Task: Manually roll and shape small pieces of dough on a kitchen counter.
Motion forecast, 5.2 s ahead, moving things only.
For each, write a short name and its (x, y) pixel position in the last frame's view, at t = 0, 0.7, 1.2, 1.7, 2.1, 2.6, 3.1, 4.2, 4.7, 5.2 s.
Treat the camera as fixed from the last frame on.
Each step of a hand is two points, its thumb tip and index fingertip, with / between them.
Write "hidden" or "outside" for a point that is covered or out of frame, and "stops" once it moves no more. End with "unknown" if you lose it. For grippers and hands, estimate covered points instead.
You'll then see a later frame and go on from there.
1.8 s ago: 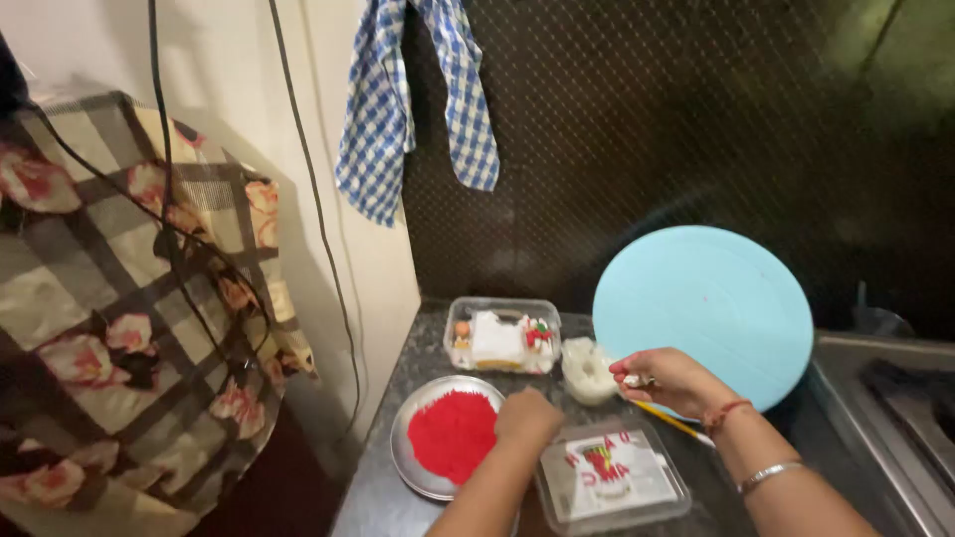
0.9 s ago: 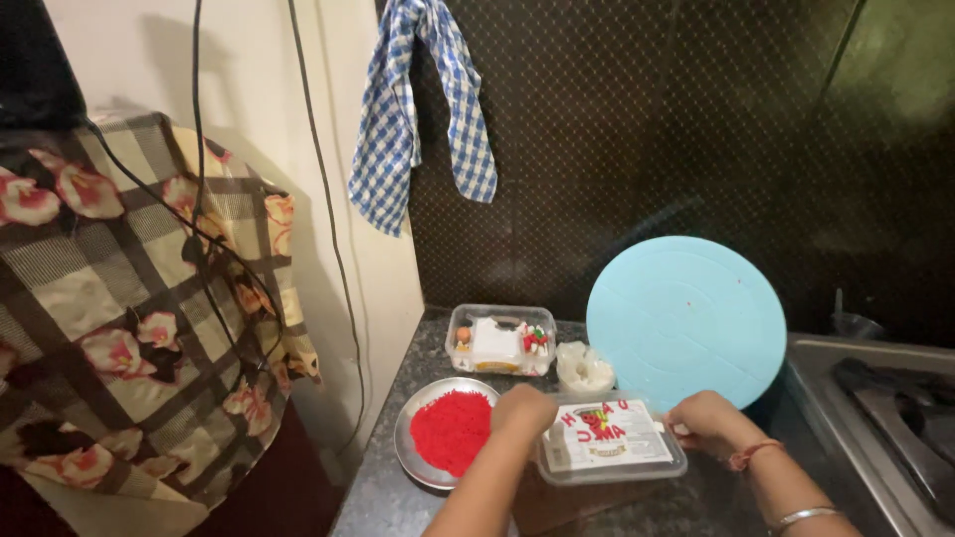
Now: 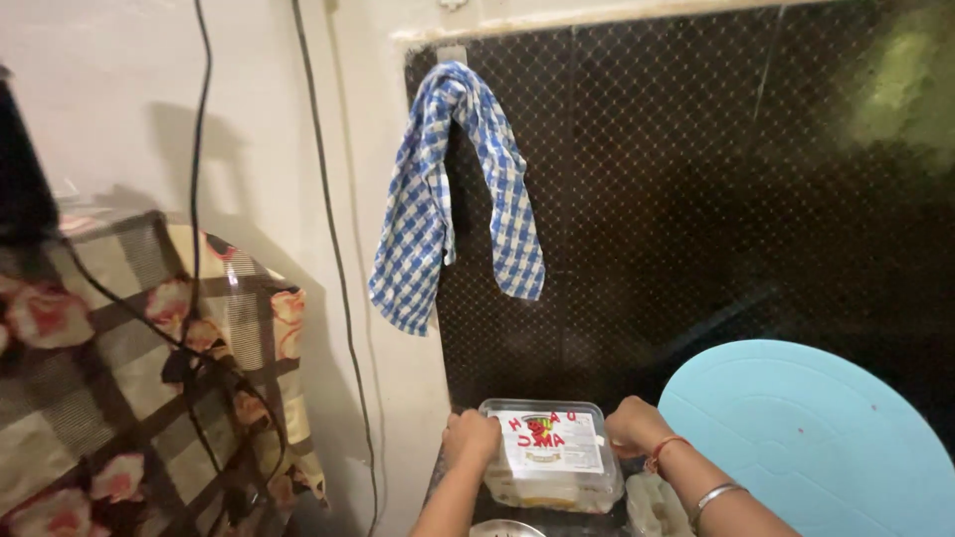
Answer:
clear plastic lid with white label and red letters: (546, 440) (545, 439) (564, 462) stops
small piece of white dough: hidden (612, 449) outside outside outside outside outside outside outside (876, 524)
left hand: (488, 419)/(476, 421) (511, 431)/(488, 415) outside outside outside outside outside outside outside outside/(852, 491)
right hand: (612, 433)/(626, 435) (606, 416)/(598, 439) outside outside outside outside outside outside outside outside/(853, 487)

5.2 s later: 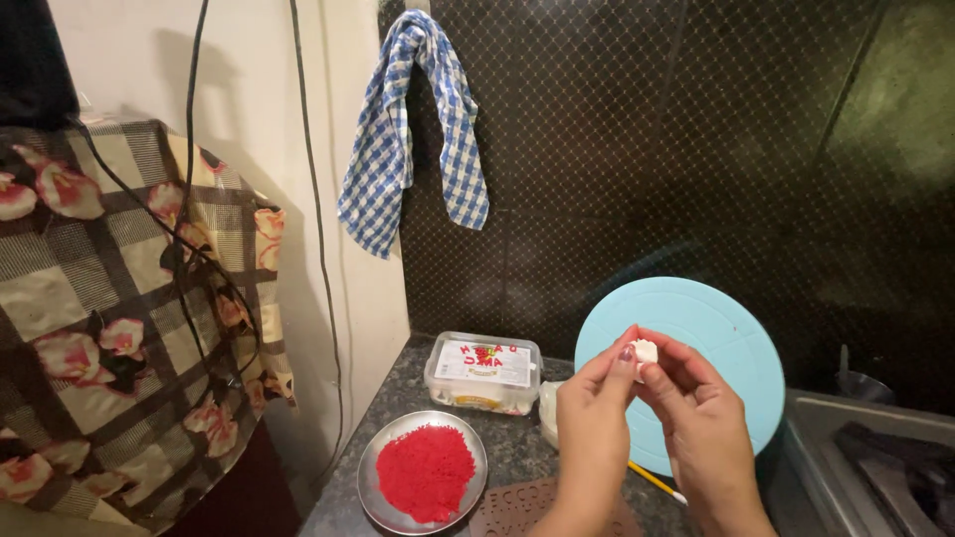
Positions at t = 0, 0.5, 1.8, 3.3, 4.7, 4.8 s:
small piece of white dough: (645, 354) (636, 383) (596, 427) (596, 431) (594, 431) (583, 441)
left hand: (628, 355)/(636, 334) (631, 396)/(635, 365) (582, 414)/(593, 415) (586, 418)/(584, 422) (557, 417)/(590, 430) (562, 423)/(582, 417)
right hand: (649, 367)/(644, 337) (657, 388)/(636, 377) (618, 423)/(611, 415) (621, 414)/(601, 420) (608, 433)/(603, 414) (601, 451)/(587, 428)

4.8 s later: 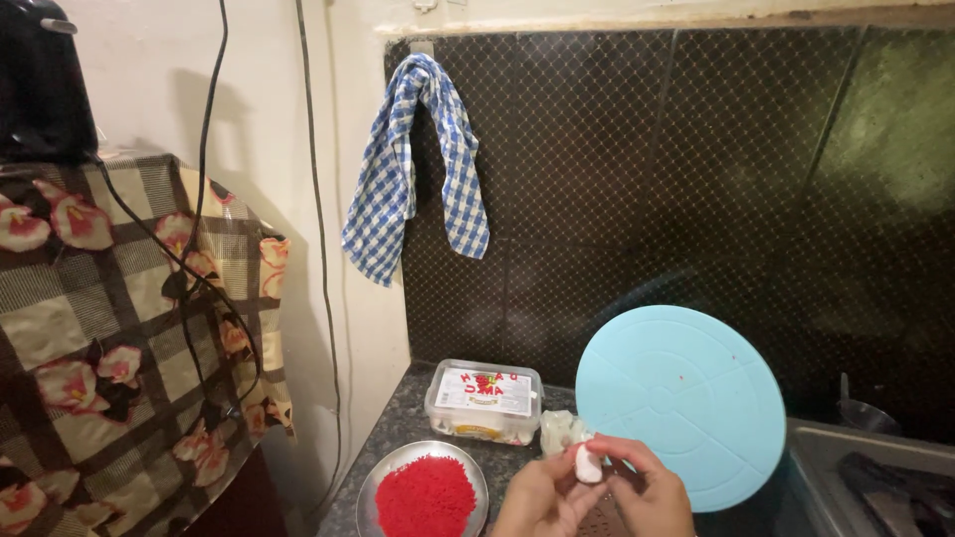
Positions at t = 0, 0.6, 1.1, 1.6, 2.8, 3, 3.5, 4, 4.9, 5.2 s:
small piece of white dough: (588, 465) (592, 461) (601, 465) (586, 451) (589, 455) (596, 466) (574, 455) (592, 451) (603, 449) (588, 457)
left hand: (567, 447)/(587, 441) (568, 456)/(580, 444) (592, 468)/(582, 472) (582, 460)/(579, 461) (581, 459)/(599, 470) (573, 441)/(596, 468) (559, 443)/(571, 447) (576, 439)/(594, 455) (577, 440)/(584, 415) (572, 446)/(591, 459)
right hand: (606, 477)/(592, 453) (585, 472)/(597, 453) (608, 458)/(602, 456) (605, 460)/(598, 463) (611, 453)/(602, 455) (594, 475)/(586, 455) (603, 456)/(587, 441) (597, 453)/(586, 445) (606, 448)/(590, 441) (593, 460)/(587, 439)

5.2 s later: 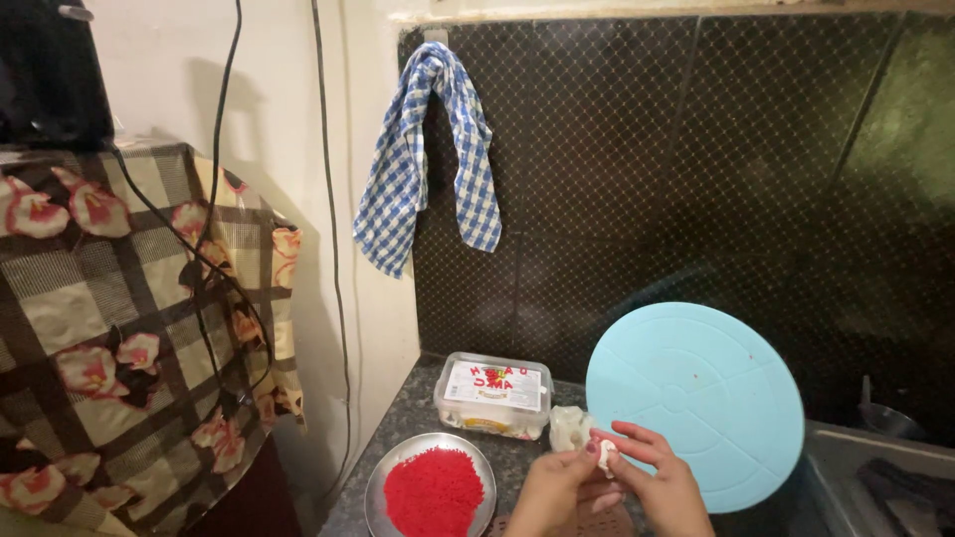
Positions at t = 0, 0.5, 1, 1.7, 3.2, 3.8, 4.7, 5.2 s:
left hand: (589, 444)/(609, 457) (597, 442)/(601, 457) (572, 432)/(594, 438) (588, 450)/(598, 462) (597, 462)/(559, 427) (575, 436)/(610, 456) (596, 472)/(607, 480) (593, 473)/(601, 477)
right hand: (611, 458)/(604, 437) (606, 456)/(588, 440) (621, 445)/(597, 431) (594, 478)/(590, 437) (593, 480)/(611, 414) (593, 474)/(626, 396) (586, 492)/(604, 402) (586, 495)/(598, 409)

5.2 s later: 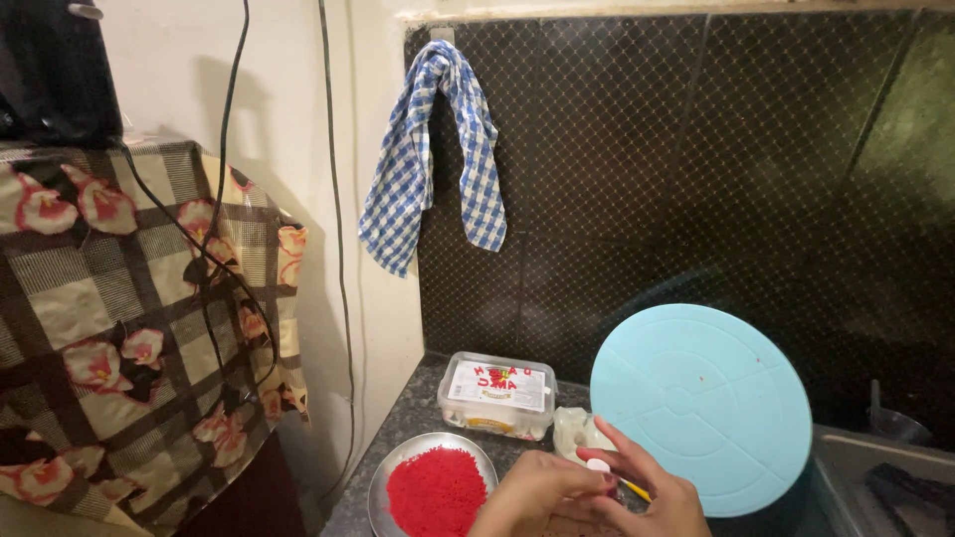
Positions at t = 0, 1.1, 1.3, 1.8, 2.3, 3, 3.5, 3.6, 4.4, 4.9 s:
small piece of white dough: (598, 467) hidden hidden hidden hidden (585, 479) (553, 442) (543, 439) (547, 447) (536, 476)
left hand: (598, 477)/(605, 481) (562, 426)/(600, 469) (563, 439)/(585, 463) (547, 429)/(572, 448) (547, 426)/(571, 445) (562, 439)/(585, 456) (537, 423)/(556, 430) (519, 420)/(552, 433) (539, 440)/(547, 424) (529, 465)/(537, 452)
right hand: (590, 498)/(603, 412) (605, 481)/(628, 419) (605, 474)/(617, 416) (664, 511)/(665, 495) outside/(664, 522) (615, 452)/(603, 449) (613, 436)/(604, 429) (606, 440)/(601, 431) (575, 491)/(566, 462) (603, 467)/(582, 447)

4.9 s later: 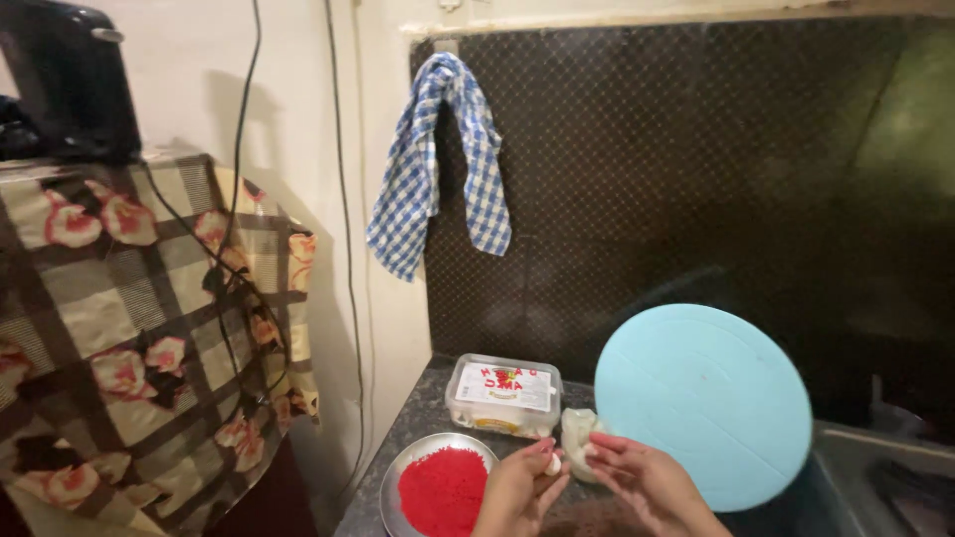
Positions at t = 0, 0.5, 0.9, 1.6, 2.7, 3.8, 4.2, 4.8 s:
small piece of white dough: (552, 465) (570, 513) (562, 507) (543, 481) (540, 487) (572, 532) (574, 515) (575, 524)
left hand: (546, 455)/(553, 442) (556, 494)/(576, 484) (547, 497)/(562, 485) (529, 474)/(543, 469) (530, 480)/(542, 479) (560, 512)/(564, 507) (554, 509)/(570, 512) (569, 505)/(581, 521)
right hand: (616, 457)/(596, 438) (567, 524)/(577, 488) (570, 503)/(556, 503) (583, 422)/(580, 412) (591, 449)/(594, 449) (565, 536)/(570, 519) (576, 531)/(571, 497) outside/(574, 512)

